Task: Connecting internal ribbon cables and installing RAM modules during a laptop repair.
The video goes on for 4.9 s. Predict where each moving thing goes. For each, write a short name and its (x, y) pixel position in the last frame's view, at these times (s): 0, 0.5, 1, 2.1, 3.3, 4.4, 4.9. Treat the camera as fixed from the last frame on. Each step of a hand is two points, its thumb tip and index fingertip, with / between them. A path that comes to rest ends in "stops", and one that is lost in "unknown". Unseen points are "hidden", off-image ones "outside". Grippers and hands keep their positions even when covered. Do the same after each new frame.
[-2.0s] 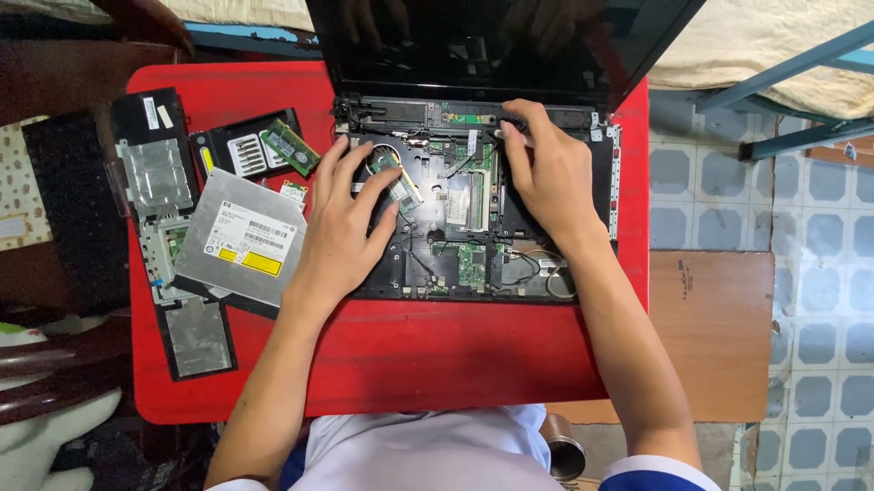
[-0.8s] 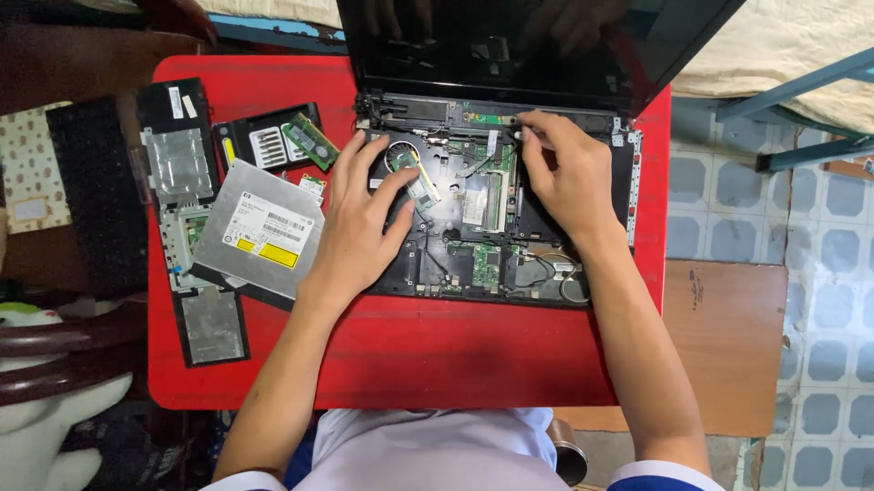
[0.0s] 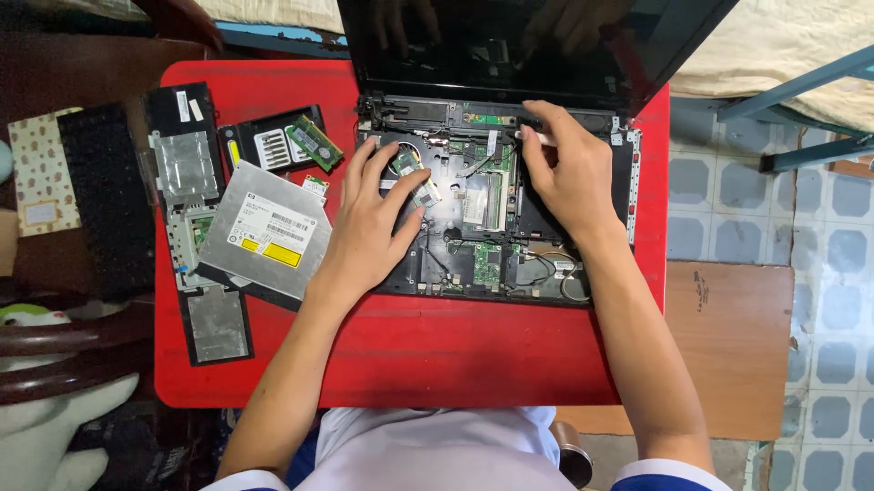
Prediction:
green RAM module with white label: (417, 180) (420, 183) (418, 179) (420, 204) (391, 169) stops
green RAM module with round sticker: (314, 142) (314, 142) (314, 142) (314, 142) (313, 143) (434, 199) (486, 203)
left hand: (419, 205)/(427, 174) (429, 215)/(424, 164) (432, 213)/(403, 151) (449, 239)/(399, 164) (326, 171)/(302, 125) (439, 235)/(422, 165) (481, 241)/(493, 178)

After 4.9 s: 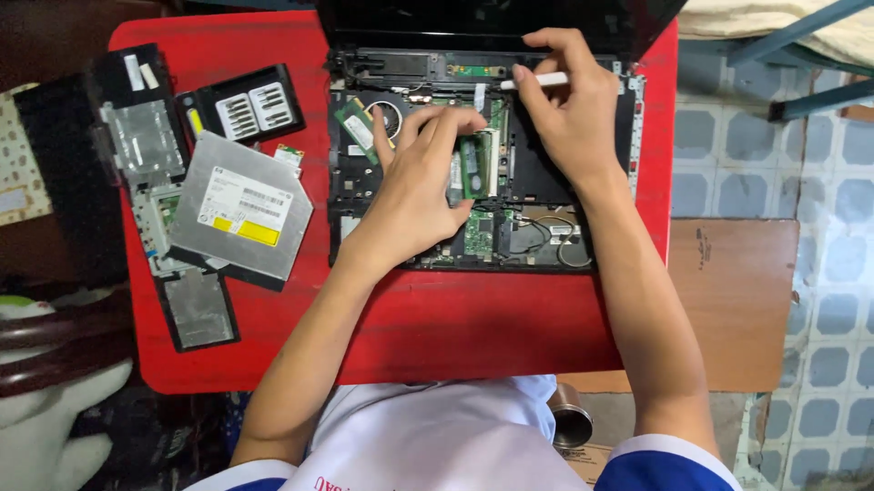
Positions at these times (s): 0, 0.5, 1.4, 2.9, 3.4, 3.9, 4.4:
left hand: (470, 208)/(479, 138) (470, 210)/(470, 143) (460, 204)/(479, 146) (466, 194)/(449, 179) (458, 156)/(452, 172) (459, 159)/(454, 173) (458, 156)/(453, 166)

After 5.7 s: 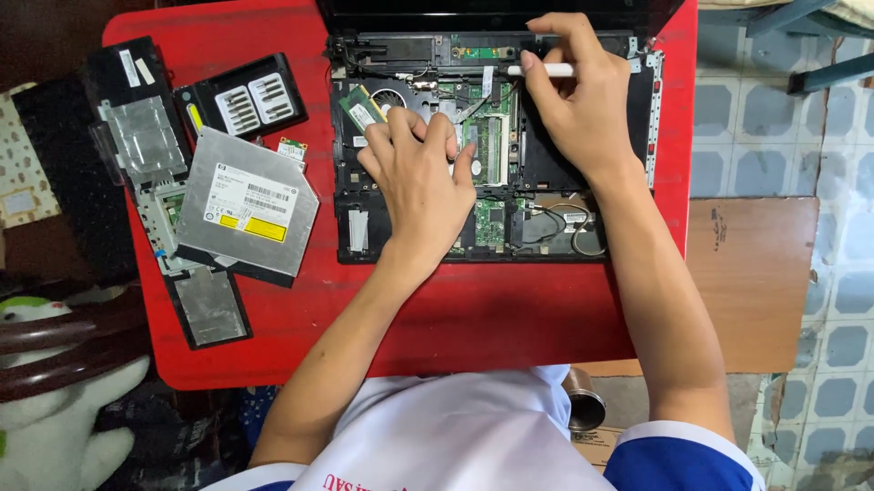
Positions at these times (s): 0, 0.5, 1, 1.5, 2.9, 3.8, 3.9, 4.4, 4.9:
green RAM module with white label: (363, 112) (363, 112) (370, 122) (368, 125) (477, 171) (484, 160) (484, 155) stops
white precision screwdriver: (539, 70) (539, 72) (540, 71) (539, 70) (526, 89) (534, 80) stops
left hand: (466, 148)/(447, 154) (464, 153)/(450, 148) (388, 143)/(353, 101) (391, 147)/(356, 93) (472, 180)/(477, 161) (481, 173)/(470, 168) (481, 160)/(469, 158) (473, 151)/(471, 155) (479, 138)/(475, 165)
right hand: (526, 54)/(533, 34) (525, 55)/(533, 33) (525, 54)/(533, 33) (524, 55)/(532, 34) (508, 80)/(507, 58) (515, 73)/(519, 46) stops

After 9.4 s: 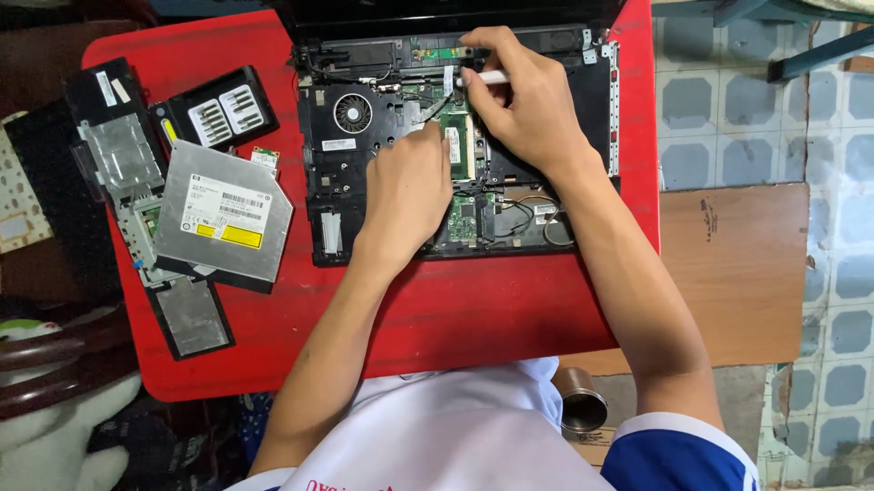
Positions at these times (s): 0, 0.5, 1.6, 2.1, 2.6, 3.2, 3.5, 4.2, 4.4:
white precision screwdriver: (485, 78) (484, 77) (502, 63) (496, 69) (496, 80) (506, 73) (505, 65) (533, 50) (535, 49)
left hand: (442, 138)/(434, 146) (444, 144)/(436, 158) (426, 175)/(435, 165) (436, 166)/(438, 175) (448, 160)/(443, 171) (446, 157)/(443, 175) (454, 157)/(439, 179) (458, 144)/(416, 155) (457, 142)/(419, 152)
right hand: (468, 72)/(465, 47) (466, 69)/(465, 45) (481, 50)/(486, 27) (477, 60)/(480, 34) (484, 68)/(473, 45) (495, 59)/(488, 41) (492, 51)/(488, 32) (520, 27)/(532, 31) (524, 26)/(526, 15)

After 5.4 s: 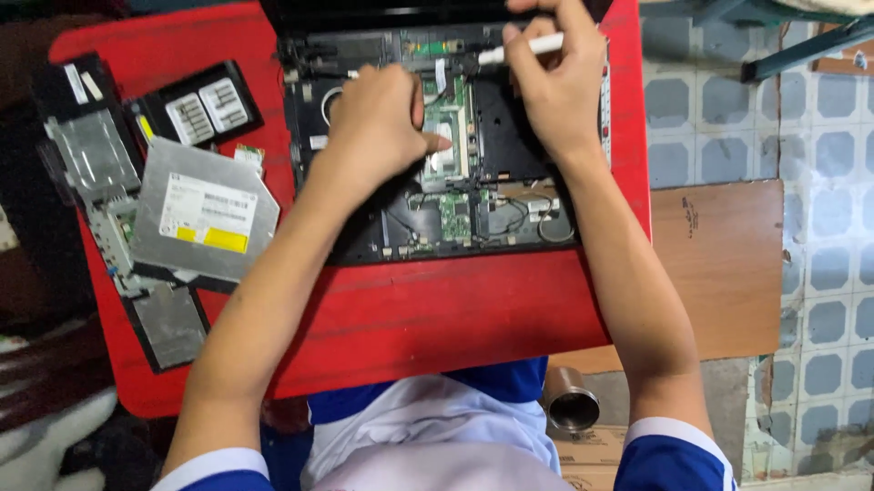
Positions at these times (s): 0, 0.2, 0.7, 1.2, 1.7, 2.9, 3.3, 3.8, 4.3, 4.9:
white precision screwdriver: (522, 49) (518, 53) (504, 69) (529, 40) hidden hidden hidden (575, 71) (580, 106) (568, 97)
left hand: (452, 150)/(413, 132) (453, 150)/(412, 134) (440, 149)/(409, 134) (442, 150)/(411, 133) (451, 144)/(408, 129) (451, 147)/(410, 130) (451, 146)/(415, 134) (455, 146)/(408, 133) (419, 119)/(414, 102) (383, 154)/(386, 148)
right hand: (508, 26)/(513, 14) (502, 27)/(507, 15) (494, 49)/(493, 29) (518, 26)/(517, 19) (448, 442)/(468, 406) (416, 429)/(424, 425) (446, 445)/(451, 427) (535, 32)/(511, 79) (602, 34)/(543, 85) (551, 61)/(504, 113)

